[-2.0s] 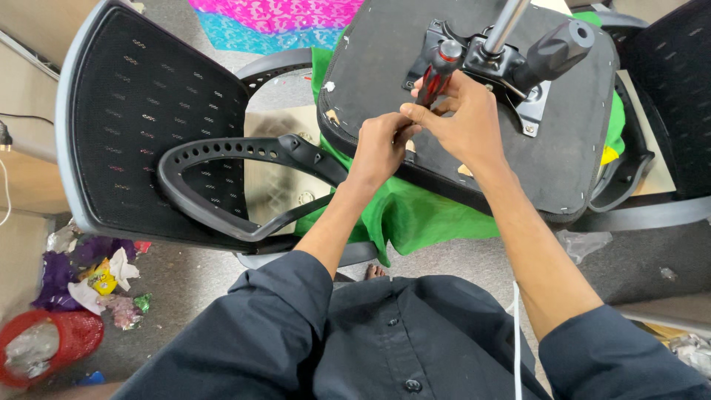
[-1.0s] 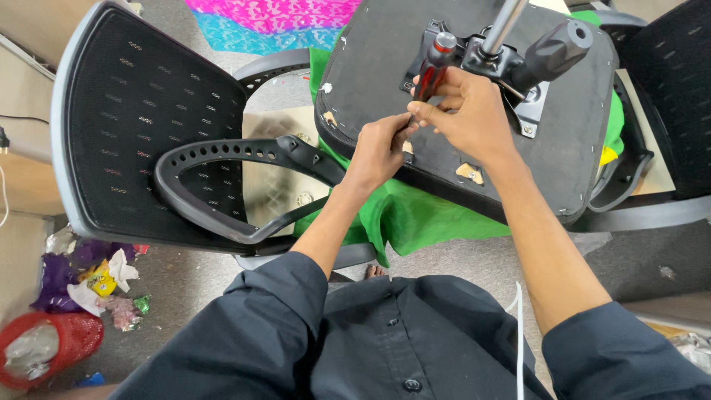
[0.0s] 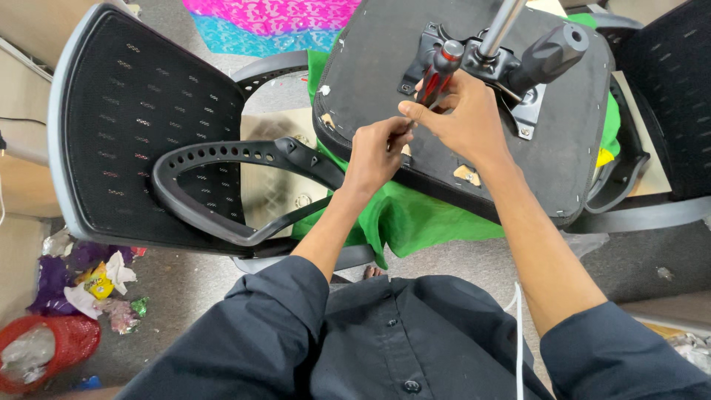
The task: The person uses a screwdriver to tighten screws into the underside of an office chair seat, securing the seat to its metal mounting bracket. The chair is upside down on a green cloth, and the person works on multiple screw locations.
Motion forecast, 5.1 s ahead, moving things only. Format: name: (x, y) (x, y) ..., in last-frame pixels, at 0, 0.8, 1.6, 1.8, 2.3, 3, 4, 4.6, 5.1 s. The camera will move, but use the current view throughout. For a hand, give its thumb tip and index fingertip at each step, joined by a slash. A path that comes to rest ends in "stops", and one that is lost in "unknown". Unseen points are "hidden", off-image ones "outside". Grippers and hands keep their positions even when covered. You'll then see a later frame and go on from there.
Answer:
red and black screwdriver: (433, 86) (428, 84) (430, 82) (429, 84) (429, 82) (429, 81) (415, 84) (416, 83) (429, 85)

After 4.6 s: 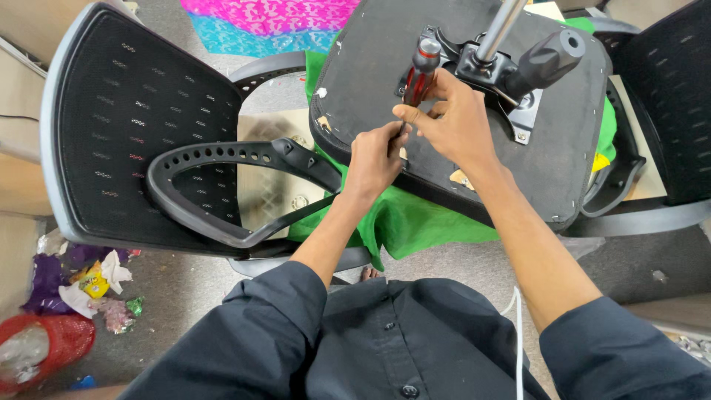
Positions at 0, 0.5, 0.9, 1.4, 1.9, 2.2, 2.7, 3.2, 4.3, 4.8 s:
red and black screwdriver: (417, 84) (429, 87) (420, 85) (422, 85) (420, 87) (424, 88) (420, 84) (424, 83) (424, 91) (430, 89)
left hand: (402, 136)/(405, 129) (404, 135)/(405, 128) (397, 140)/(404, 130) (405, 139)/(401, 132) (399, 139)/(404, 132) (404, 139)/(402, 134) (399, 137)/(404, 127) (399, 138)/(403, 131) (416, 165)/(402, 127) (405, 140)/(400, 129)
right hand: (397, 109)/(413, 88) (399, 111)/(422, 88) (403, 114)/(421, 91) (397, 110)/(425, 93) (398, 115)/(415, 98) (392, 114)/(420, 96) (399, 111)/(415, 94) (404, 112)/(424, 91) (405, 118)/(427, 109) (407, 106)/(417, 93)

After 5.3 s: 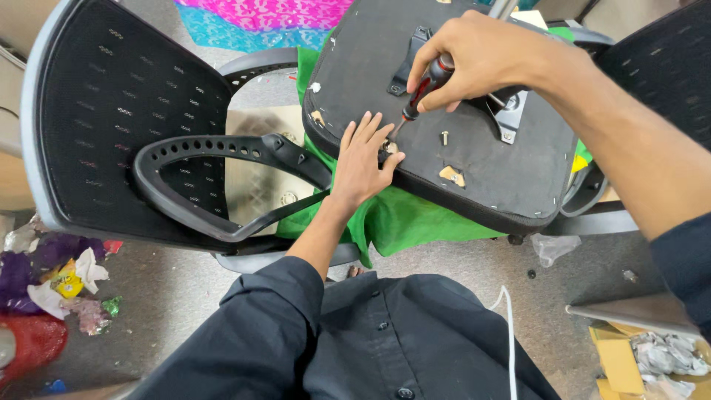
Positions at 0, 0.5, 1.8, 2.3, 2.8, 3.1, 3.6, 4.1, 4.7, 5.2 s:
red and black screwdriver: (420, 97) (404, 116) (401, 120) (400, 106) (392, 113) (398, 112) (410, 103) (402, 108) (405, 112) (400, 109)
left hand: (400, 157)/(389, 124) (398, 168)/(376, 126) (388, 152)/(379, 149) (384, 151)/(382, 152) (393, 155)/(380, 145) (394, 158)/(379, 146) (391, 153)/(381, 150) stops
right hand: (428, 107)/(423, 92) (404, 105)/(419, 110) (407, 117)/(414, 115) (410, 117)/(392, 99) (402, 112)/(399, 103) (402, 105)/(416, 107) (420, 118)/(412, 79) (415, 111)/(408, 107) (413, 112)/(417, 96) (411, 114)/(393, 109)

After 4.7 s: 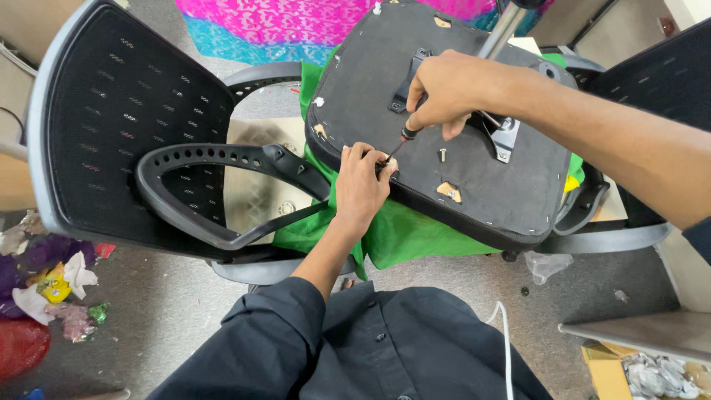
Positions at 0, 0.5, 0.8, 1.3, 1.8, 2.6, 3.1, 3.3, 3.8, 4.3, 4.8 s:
right hand: (419, 128)/(423, 113) (417, 130)/(399, 124) (412, 131)/(418, 127) (421, 135)/(404, 109) (412, 133)/(413, 125) (425, 124)/(404, 106) (407, 121)/(431, 124) (407, 119)/(421, 120) (413, 128)/(395, 121) (404, 121)/(414, 129) (423, 129)/(409, 109)

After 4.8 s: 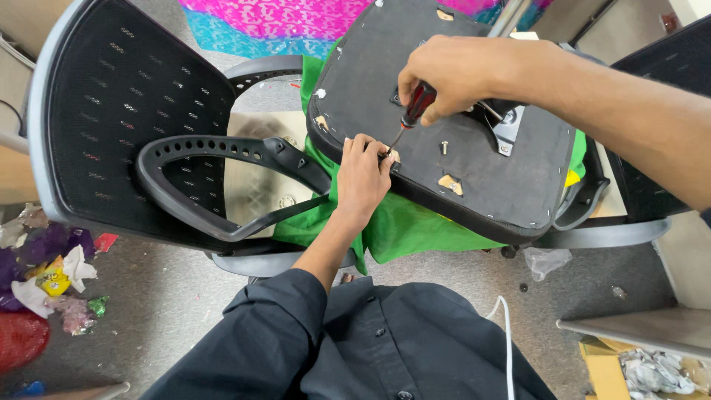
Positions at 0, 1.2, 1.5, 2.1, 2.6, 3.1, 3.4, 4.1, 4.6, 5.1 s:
red and black screwdriver: (414, 111) (408, 108) (400, 113) (413, 122) (415, 112) (408, 121) (412, 119) (415, 110) (413, 119) (418, 113)
right hand: (426, 120)/(411, 100) (425, 114)/(405, 93) (411, 117)/(394, 106) (413, 113)/(454, 121) (428, 124)/(407, 101) (408, 123)/(425, 110) (410, 106)/(444, 115) (428, 116)/(413, 102) (413, 108)/(430, 115) (428, 122)/(429, 100)

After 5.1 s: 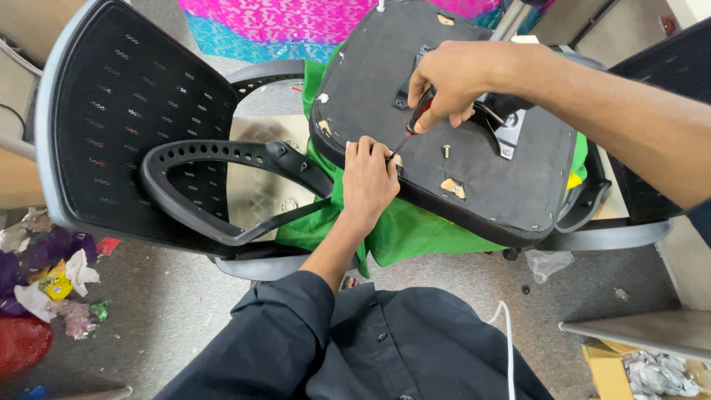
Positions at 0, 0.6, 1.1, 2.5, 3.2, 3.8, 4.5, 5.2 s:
red and black screwdriver: (418, 117) (411, 126) (417, 129) (419, 120) (408, 126) (413, 118) (409, 128) (412, 118)
right hand: (428, 126)/(429, 104) (418, 121)/(433, 120) (423, 122)/(448, 122) (434, 130)/(407, 106) (412, 124)/(429, 124) (425, 128)/(402, 112) (415, 125)/(421, 120) (421, 126)/(411, 117)

